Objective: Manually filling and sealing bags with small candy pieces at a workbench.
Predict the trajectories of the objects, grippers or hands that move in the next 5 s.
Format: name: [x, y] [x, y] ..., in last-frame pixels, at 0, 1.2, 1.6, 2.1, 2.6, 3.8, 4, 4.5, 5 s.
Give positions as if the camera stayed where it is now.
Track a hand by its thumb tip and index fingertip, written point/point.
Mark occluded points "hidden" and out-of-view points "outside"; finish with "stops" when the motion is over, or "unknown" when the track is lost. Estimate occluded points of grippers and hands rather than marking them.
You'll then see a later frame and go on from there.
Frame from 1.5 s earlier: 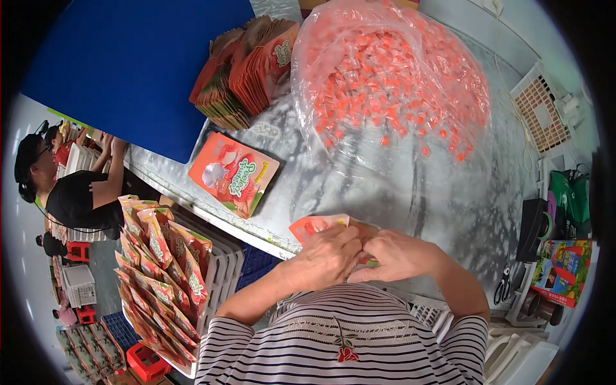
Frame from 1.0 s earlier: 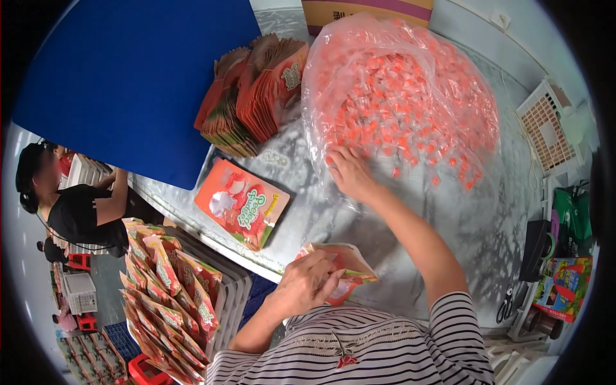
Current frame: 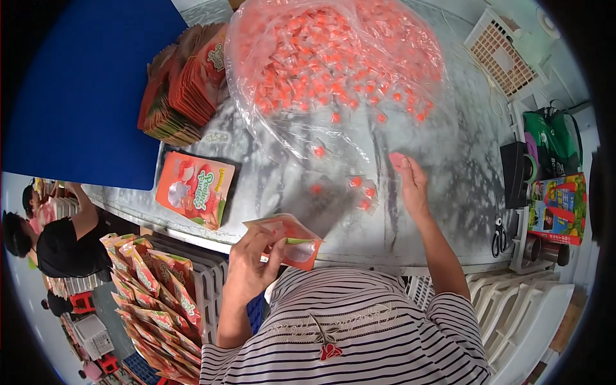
handful of wrapped red candies: [354, 191] [354, 191] [354, 191] [358, 192] [364, 200] [318, 185] [314, 195] hidden hidden
left hand: [283, 242]/[279, 242] [282, 245]/[279, 245] [284, 244]/[280, 245] [284, 244]/[281, 244] [283, 246]/[279, 247] [321, 234]/[322, 227] [317, 234]/[319, 226] [316, 237]/[312, 231] [315, 246]/[311, 239]
right hand: [401, 162]/[392, 156] [335, 130]/[333, 114] [318, 156]/[315, 139] [348, 187]/[342, 176] [345, 151]/[344, 131] [311, 183]/[310, 168] [310, 204]/[310, 181] [326, 223]/[320, 206] [318, 261]/[306, 251]

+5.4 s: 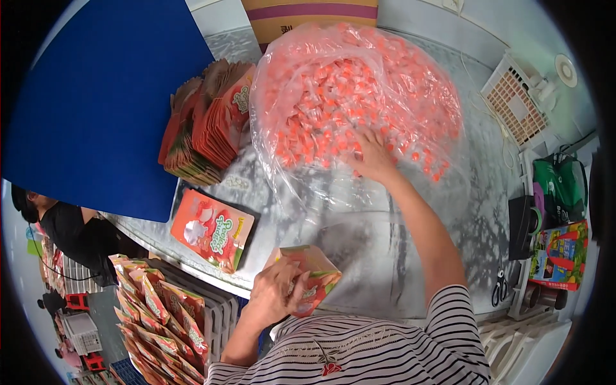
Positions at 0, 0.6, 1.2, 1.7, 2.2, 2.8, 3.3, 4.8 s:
orange candy pouch: [307, 279] [299, 283] [297, 292] [296, 294] [297, 291] [300, 290] hidden [292, 307]
handful of wrapped red candies: hidden [367, 219] [372, 237] [372, 237] [372, 237] [357, 240] [343, 239] hidden
left hand: [304, 277]/[298, 273] [297, 284]/[292, 285] [291, 297]/[287, 299] [290, 300]/[286, 303] [292, 296]/[287, 297] [301, 297]/[295, 298] unknown
right hand: [342, 161]/[349, 136] [366, 238]/[367, 214] [410, 228]/[407, 218] [385, 203]/[379, 195] [408, 226]/[411, 210] [355, 251]/[354, 243] [335, 243]/[335, 235] [342, 309]/[337, 300]

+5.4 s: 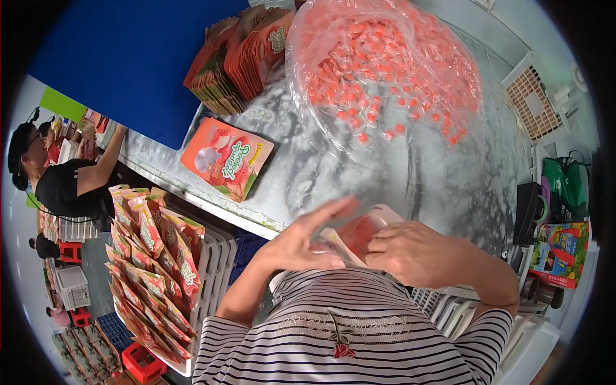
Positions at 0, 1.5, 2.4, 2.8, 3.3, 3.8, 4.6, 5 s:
orange candy pouch: [360, 239] [350, 231] [351, 228] [342, 233] [234, 206] [115, 344] [157, 337] hidden
left hand: [346, 262]/[343, 197] [334, 214]/[340, 211] [328, 205]/[334, 208] [328, 216]/[333, 207] [285, 244]/[208, 224] [135, 349]/[115, 353] [173, 345]/[155, 350] [249, 190]/[230, 167]
right hand: [387, 265]/[380, 262] [365, 212]/[359, 208] [376, 208]/[375, 218] [369, 205]/[378, 218] [256, 217]/[254, 213] [217, 279]/[205, 272] [321, 198]/[317, 197] [340, 199]/[333, 197]

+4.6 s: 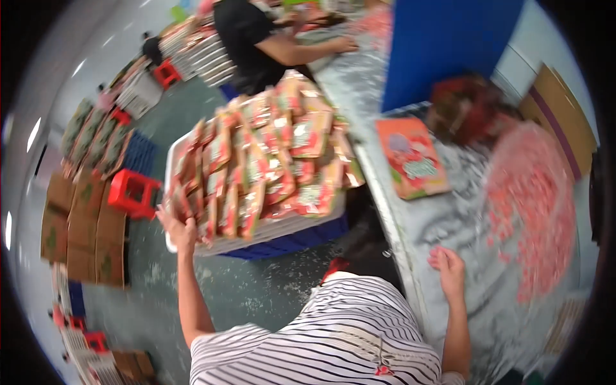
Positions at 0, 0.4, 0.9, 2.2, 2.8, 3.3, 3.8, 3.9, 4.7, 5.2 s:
orange candy pouch: [412, 158] [412, 158] [421, 158] [446, 271] [440, 278] [441, 266] [441, 264] [441, 265] [437, 267] [448, 273]
handful of wrapped red candies: hidden hidden hidden hidden hidden hidden [498, 245] [493, 261] [468, 300] [456, 312]
left hand: [189, 218]/[168, 203] [404, 195]/[413, 168] [416, 193]/[426, 185] [435, 286]/[446, 283] [428, 306]/[436, 303] [432, 274]/[435, 266] [431, 271]/[435, 264] [432, 272]/[435, 264] [432, 270]/[432, 263] [445, 273]/[447, 265]
right hand: [439, 251]/[433, 247] [443, 264]/[438, 258] [441, 261]/[434, 257] [449, 290]/[450, 295] [445, 287]/[444, 286] [492, 233]/[508, 224] [489, 244]/[496, 238] [484, 260]/[492, 254] [464, 306]/[486, 298] [450, 305]/[455, 303]

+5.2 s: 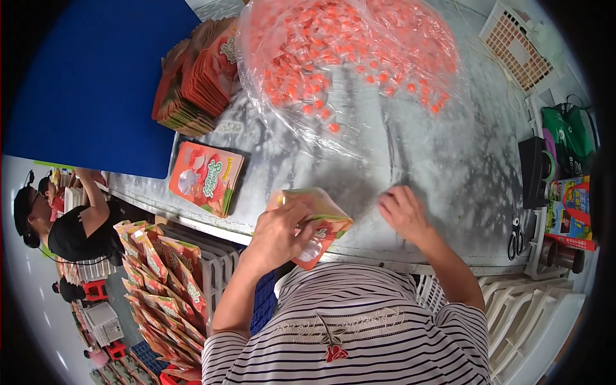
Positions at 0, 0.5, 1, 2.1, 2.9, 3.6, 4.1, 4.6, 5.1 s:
orange candy pouch: [313, 223] [312, 224] [312, 222] [302, 219] [301, 214] [295, 213] [296, 215] stops
handful of wrapped red candies: [393, 202] [345, 181] [353, 208] [343, 207] hidden hidden hidden hidden hidden
handful of wrapped red candies: hidden hidden hidden hidden hidden [338, 105] [317, 114] [343, 145] [374, 175]
left hand: [313, 224]/[305, 217] [336, 229]/[340, 216] [331, 232]/[331, 221] [335, 231]/[333, 221] [310, 222]/[306, 213] [298, 218]/[290, 214] [299, 218]/[294, 213] [302, 221]/[296, 213] [300, 223]/[295, 217]
right hand: [379, 205]/[382, 198] [339, 166]/[334, 175] [350, 214]/[351, 177] [352, 214]/[349, 201] [315, 152]/[319, 164] [334, 104]/[336, 97] [312, 122]/[315, 104] [333, 168]/[333, 142] [404, 164]/[408, 129]

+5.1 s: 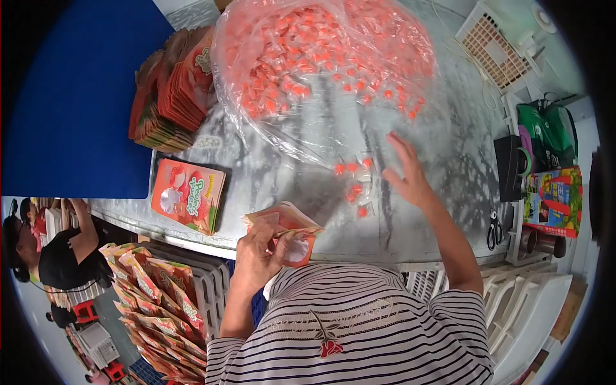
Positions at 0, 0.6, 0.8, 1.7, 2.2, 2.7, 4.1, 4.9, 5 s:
orange candy pouch: [286, 232] [291, 232] [301, 229] [302, 222] [291, 222] [301, 228] stops
handful of wrapped red candies: [356, 183] [355, 196] [371, 205] [330, 190] hidden hidden hidden hidden hidden
handful of wrapped red candies: hidden hidden hidden hidden hidden hidden [384, 101] [366, 186] [360, 198]
left hand: [289, 237]/[283, 231] [294, 240]/[291, 234] [306, 234]/[302, 229] [332, 235]/[337, 225] [322, 232]/[320, 226] [325, 248]/[325, 243] [308, 229]/[304, 222] [311, 235]/[304, 229] [311, 238]/[305, 232]
right hand: [385, 171]/[388, 137] [350, 224]/[342, 193] [363, 209]/[364, 199] [326, 185]/[327, 181] [324, 241]/[324, 212] [324, 255]/[316, 219] [368, 111]/[376, 96] [363, 189]/[364, 172] [367, 175]/[363, 159]

